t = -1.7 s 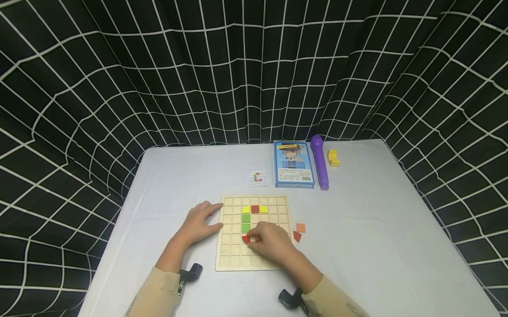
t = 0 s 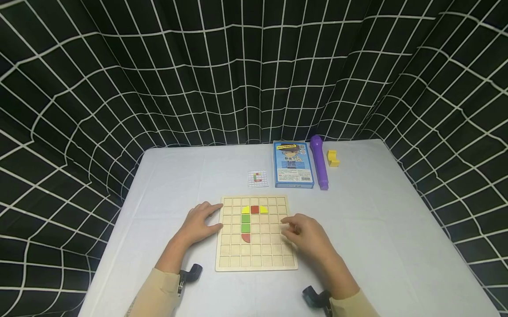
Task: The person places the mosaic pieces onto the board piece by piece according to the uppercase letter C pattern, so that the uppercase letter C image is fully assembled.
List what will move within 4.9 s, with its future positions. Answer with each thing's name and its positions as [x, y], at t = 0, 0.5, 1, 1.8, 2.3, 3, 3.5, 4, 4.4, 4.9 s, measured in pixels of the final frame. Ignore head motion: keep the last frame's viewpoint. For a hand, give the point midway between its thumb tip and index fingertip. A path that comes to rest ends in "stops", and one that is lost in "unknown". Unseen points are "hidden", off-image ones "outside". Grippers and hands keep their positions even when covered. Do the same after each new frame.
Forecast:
orange square mosaic piece: [301, 227] [301, 228] [301, 227] [283, 216] [265, 225] [255, 238] stops
right hand: [287, 228] [305, 228] [308, 229] [290, 219] [271, 228] [263, 239] [263, 238] [276, 234] [285, 232] [298, 235]

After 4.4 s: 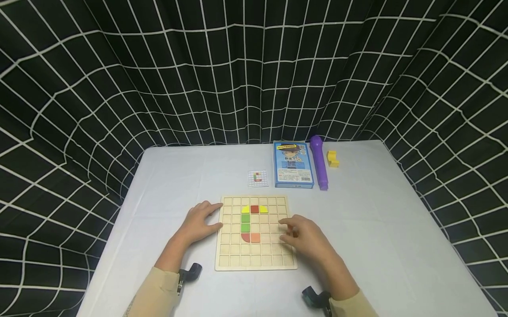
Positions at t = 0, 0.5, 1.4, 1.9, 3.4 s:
red quarter-circle mosaic piece: hidden [297, 235] [298, 233] [298, 233] [267, 235]
right hand: [285, 232] [298, 235] [303, 237] [304, 235] [270, 237]

